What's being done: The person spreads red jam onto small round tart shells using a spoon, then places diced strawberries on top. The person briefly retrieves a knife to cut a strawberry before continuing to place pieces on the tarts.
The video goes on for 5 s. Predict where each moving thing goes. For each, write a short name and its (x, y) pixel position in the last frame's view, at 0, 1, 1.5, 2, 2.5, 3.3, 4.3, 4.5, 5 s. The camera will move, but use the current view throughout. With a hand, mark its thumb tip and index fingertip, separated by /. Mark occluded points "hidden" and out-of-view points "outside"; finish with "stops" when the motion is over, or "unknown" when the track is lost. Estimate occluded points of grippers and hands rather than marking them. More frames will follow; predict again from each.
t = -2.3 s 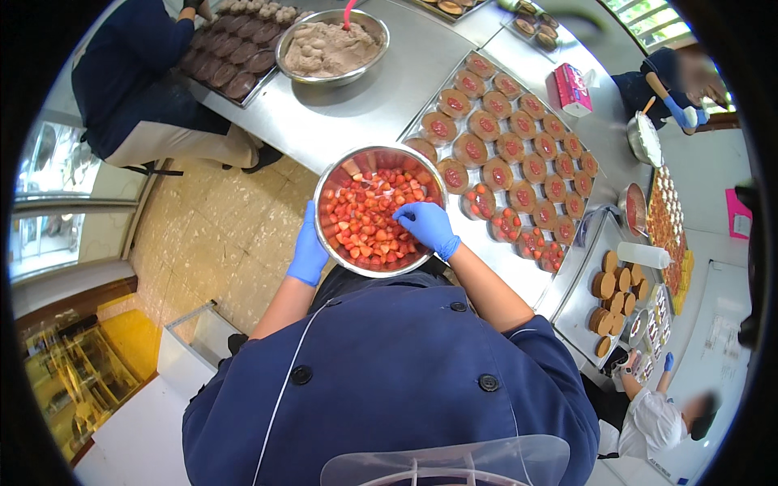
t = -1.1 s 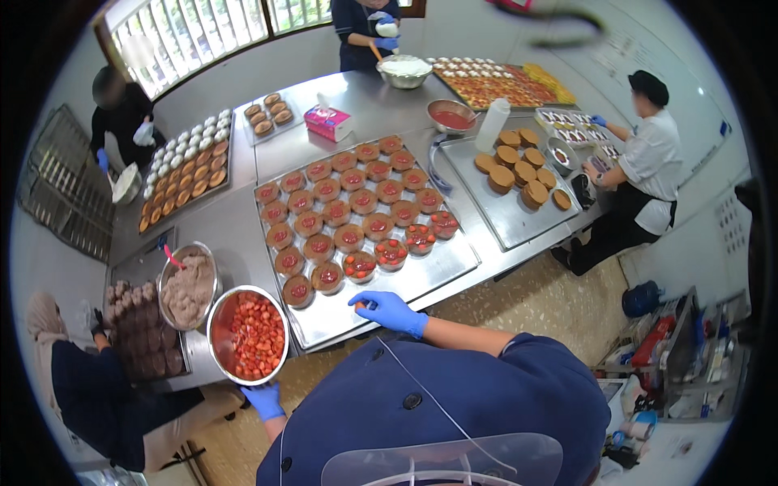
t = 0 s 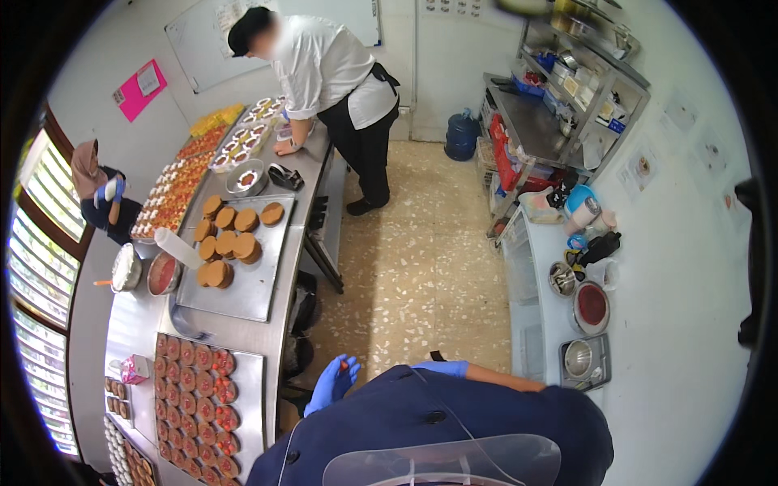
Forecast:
red-handled knife: hidden hidden hidden hidden (534, 49) (546, 55) (545, 96) (531, 109) (512, 139)
strawberry piece: (345, 364) (406, 187) (456, 122) (446, 93) (493, 87) (509, 110) (507, 109) (509, 115) (521, 139)
left hand: (336, 361)/(345, 358) (403, 182)/(407, 188) (452, 115)/(457, 123) (444, 89)/(448, 95) (494, 87)/(496, 90) (509, 110)/(509, 111) (511, 109)/(506, 109) (514, 115)/(515, 116) (525, 136)/(526, 145)
right hand: (406, 382)/(397, 383) (449, 201)/(441, 207) (522, 88)/(521, 90) (531, 49)/(534, 49) (534, 50)/(536, 50) (540, 56)/(544, 54) (533, 94)/(542, 103) (521, 106)/(524, 111) (506, 134)/(513, 143)

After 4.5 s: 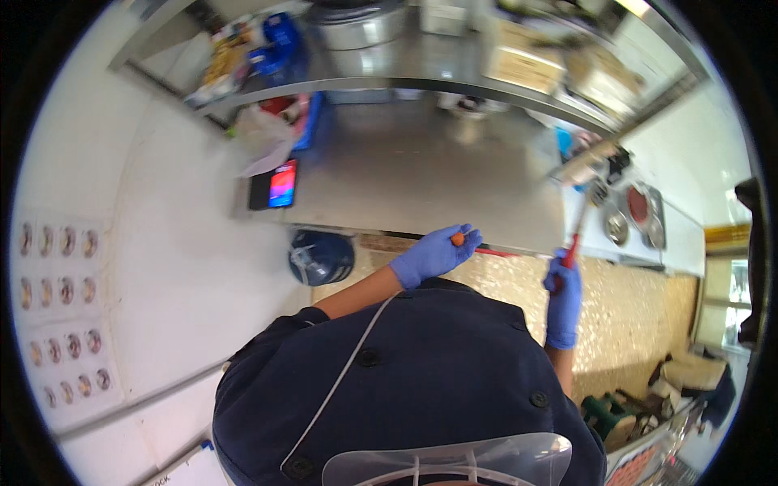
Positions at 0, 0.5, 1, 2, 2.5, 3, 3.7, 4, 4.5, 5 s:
red-handled knife: (574, 243) (631, 327) (670, 336) (681, 409) (682, 427) (674, 436) (596, 485) (595, 484) stops
strawberry piece: (458, 239) (621, 304) (663, 325) (678, 405) (676, 425) (669, 436) (650, 437) (647, 445) (649, 446) (664, 434)
left hand: (455, 222)/(468, 226) (623, 296)/(628, 300) (665, 319)/(664, 322) (682, 399)/(678, 404) (680, 422)/(677, 426) (672, 437)/(665, 441) (652, 439)/(647, 441) (650, 446)/(643, 447) (652, 448)/(644, 449) (664, 438)/(658, 438)
right hand: (562, 262)/(556, 252) (619, 333)/(626, 322) (658, 341)/(669, 335) (676, 408)/(678, 409) (677, 425)/(677, 429) (671, 433)/(668, 439) (597, 479)/(591, 484) (595, 479)/(591, 484) (649, 447)/(648, 448) (635, 455)/(629, 457)

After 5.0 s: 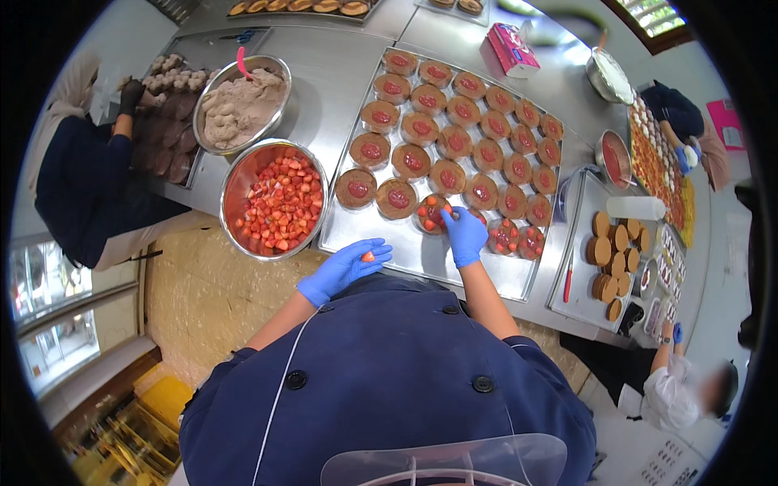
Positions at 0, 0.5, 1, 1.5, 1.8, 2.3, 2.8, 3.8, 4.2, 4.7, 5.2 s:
strawberry piece: (368, 256) (356, 243) (375, 239) (393, 204) hidden hidden hidden hidden hidden hidden hidden
diced strawberry chunk: hidden hidden hidden hidden hidden hidden hidden hidden hidden (337, 194) (399, 186)
left hand: (369, 244)/(384, 243) (353, 227)/(375, 231) (359, 217)/(389, 228) (362, 217)/(388, 223) (352, 229)/(377, 232) (326, 250)/(347, 249) (259, 282)/(269, 274) (228, 222)/(239, 218) (233, 201)/(241, 196) (234, 198)/(238, 193) (230, 200)/(233, 195)
right hand: (443, 211)/(455, 211) (445, 209)/(458, 218) (386, 239)/(380, 229) (391, 209)/(397, 203) (386, 193)/(395, 189) (390, 188)/(396, 186) (320, 200)/(319, 195) (273, 223)/(275, 220) (271, 223)/(275, 224) (340, 202)/(341, 190) (417, 197)/(409, 190)

